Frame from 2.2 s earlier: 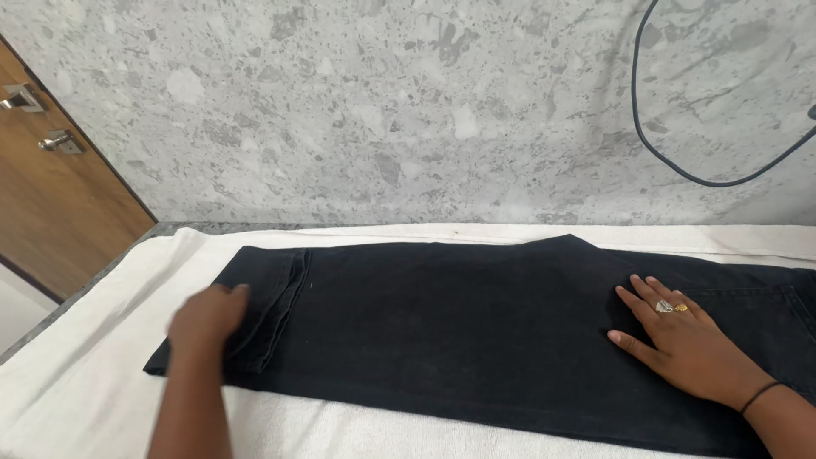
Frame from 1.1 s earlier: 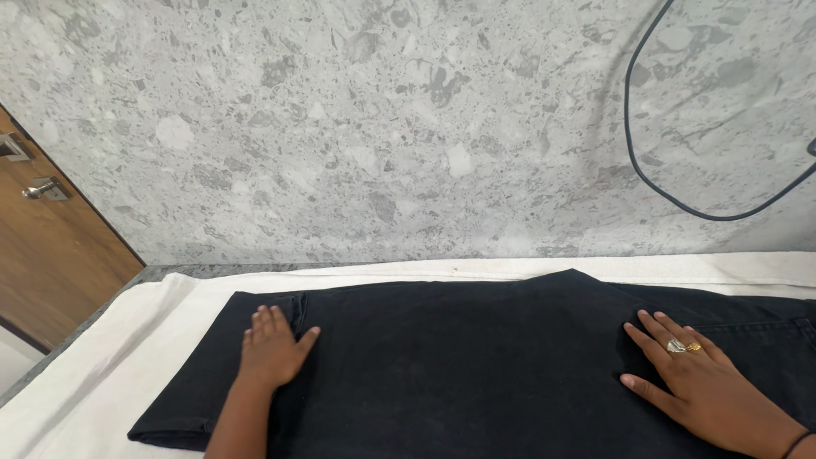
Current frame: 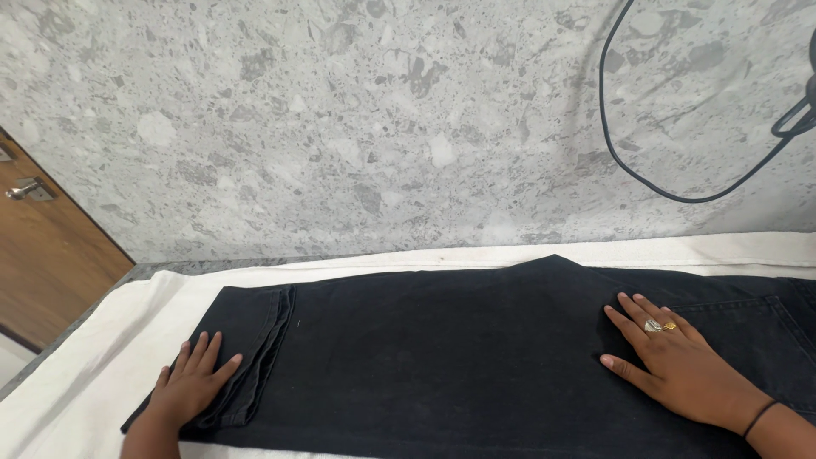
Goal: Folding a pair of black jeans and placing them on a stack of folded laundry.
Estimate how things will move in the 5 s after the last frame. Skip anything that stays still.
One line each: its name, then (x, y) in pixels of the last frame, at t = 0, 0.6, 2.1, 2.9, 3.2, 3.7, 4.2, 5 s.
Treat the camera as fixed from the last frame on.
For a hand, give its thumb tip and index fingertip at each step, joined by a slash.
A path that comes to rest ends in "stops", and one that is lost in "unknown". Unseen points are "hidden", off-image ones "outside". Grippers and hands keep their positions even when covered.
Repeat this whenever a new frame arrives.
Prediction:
black jeans: (497, 360) (497, 360) (497, 360) (497, 360) (507, 355) (514, 364) (539, 353) (568, 355)
left hand: (220, 378)/(237, 358) (231, 312)/(231, 285) (293, 363)/(258, 338) (264, 323)/(226, 311) (220, 334)/(181, 346) (213, 307)/(202, 305) (406, 351)/(382, 316) (380, 362)/(380, 324)

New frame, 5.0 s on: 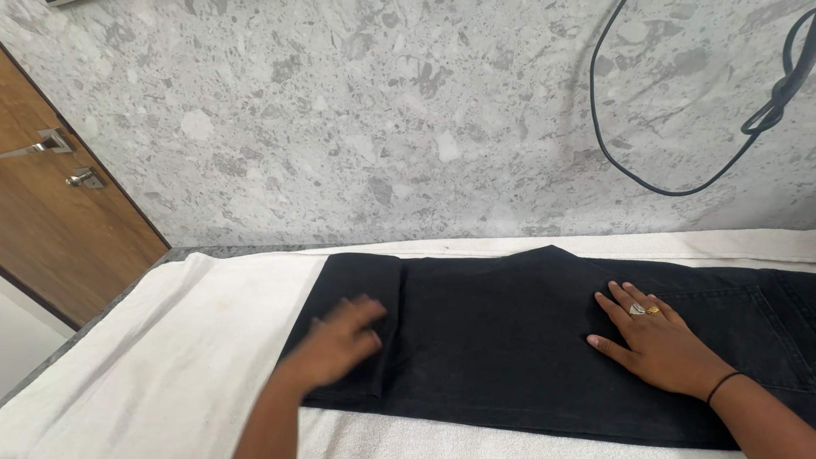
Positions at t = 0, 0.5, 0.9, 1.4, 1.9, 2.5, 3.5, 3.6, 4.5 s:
left hand: (375, 344)/(378, 310) (375, 329)/(355, 283) (358, 288)/(345, 265) (408, 327)/(395, 280) (438, 362)/(421, 316) (397, 301)/(387, 269) (413, 293)/(387, 269) (418, 300)/(387, 268) (433, 316)/(387, 250)
right hand: (594, 341)/(601, 296) (597, 342)/(604, 295) (597, 335)/(603, 294) (598, 335)/(606, 293) (602, 337)/(611, 295) (600, 334)/(610, 293) (593, 330)/(604, 292) (593, 332)/(603, 292) (469, 300)/(487, 272)

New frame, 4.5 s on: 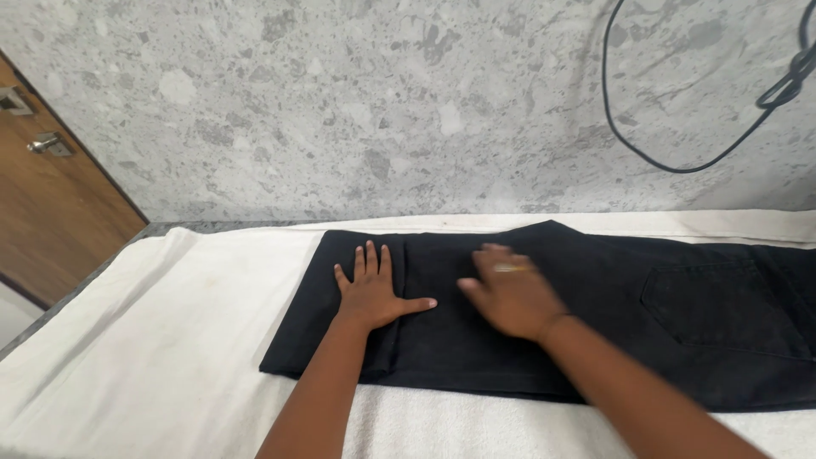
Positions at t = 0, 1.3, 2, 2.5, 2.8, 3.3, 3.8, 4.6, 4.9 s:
left hand: (427, 299)/(380, 230) (426, 294)/(380, 250) (425, 293)/(381, 250) (403, 278)/(384, 252) (405, 280)/(383, 255) stops
right hand: (467, 282)/(484, 254) (477, 336)/(490, 287) (568, 286)/(606, 276) (420, 370)/(443, 313) (536, 368)/(551, 312) (518, 296)/(532, 259) (567, 283)/(583, 249) (625, 261)/(653, 247) (528, 334)/(541, 287)

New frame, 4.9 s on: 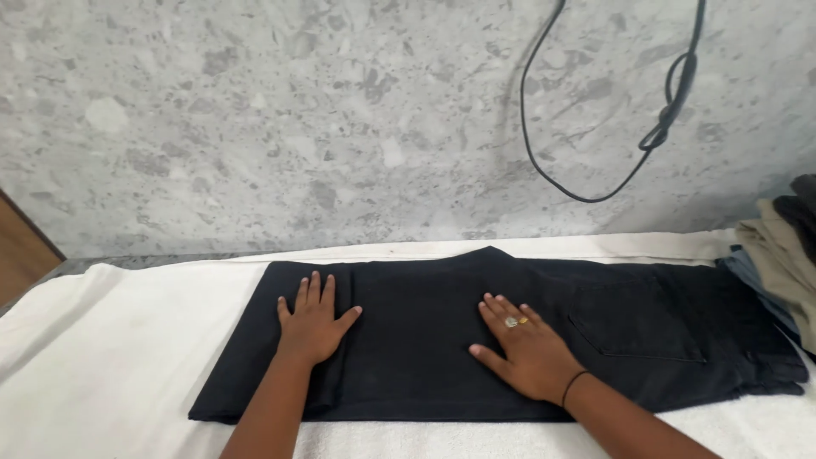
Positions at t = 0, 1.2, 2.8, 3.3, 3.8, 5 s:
right hand: (474, 350)/(484, 303) (522, 289)/(542, 261) (523, 317)/(535, 276) (627, 302)/(627, 271) (442, 305)/(444, 276) (555, 283)/(551, 261)

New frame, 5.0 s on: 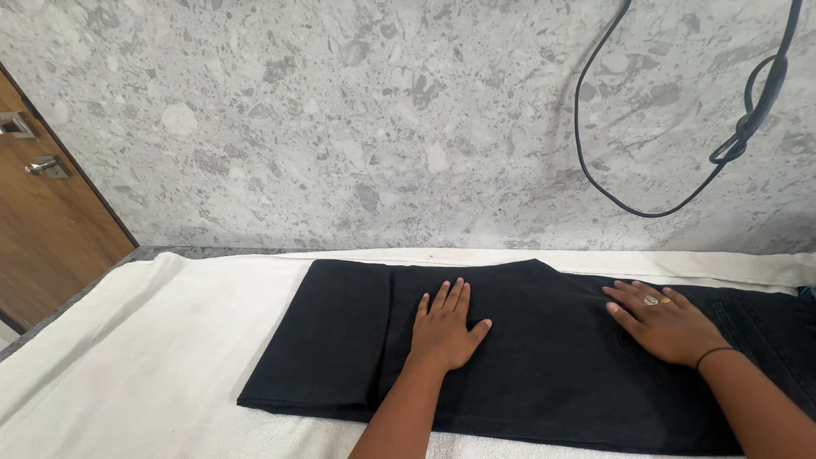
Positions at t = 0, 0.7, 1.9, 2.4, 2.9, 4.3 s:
right hand: (611, 315)/(607, 290) (522, 321)/(541, 291) (606, 327)/(641, 293) (636, 370)/(627, 321) (681, 360)/(682, 320) (450, 355)/(454, 322)

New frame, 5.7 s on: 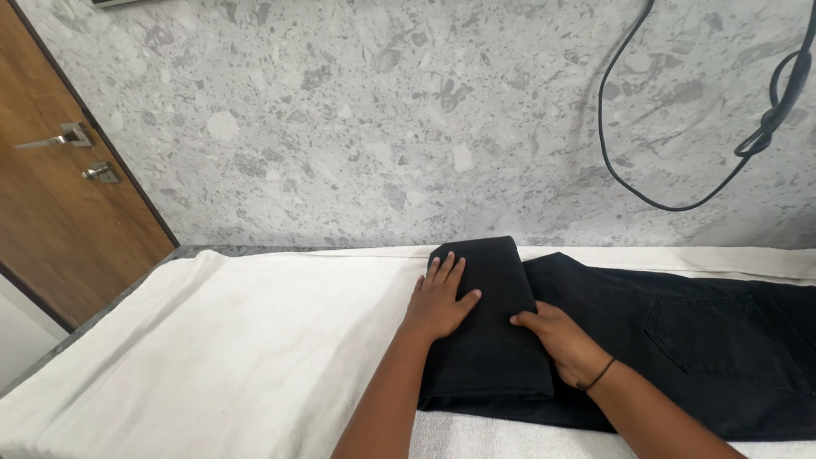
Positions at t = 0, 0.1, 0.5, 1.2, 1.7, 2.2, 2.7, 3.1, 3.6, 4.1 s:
left hand: (477, 296)/(458, 260) (480, 303)/(460, 261) (483, 307)/(459, 262) (492, 297)/(468, 265) (480, 302)/(467, 265) (474, 304)/(462, 269) (442, 305)/(429, 276) (486, 309)/(480, 283) (512, 343)/(490, 301) (548, 389)/(497, 323)
right hand: (512, 318)/(505, 318) (513, 319)/(508, 317) (523, 334)/(530, 335) (449, 382)/(482, 331) (472, 304)/(480, 276) (482, 296)/(501, 273) (499, 289)/(516, 262) (469, 356)/(491, 313) (505, 321)/(506, 296) (491, 285)/(502, 264)

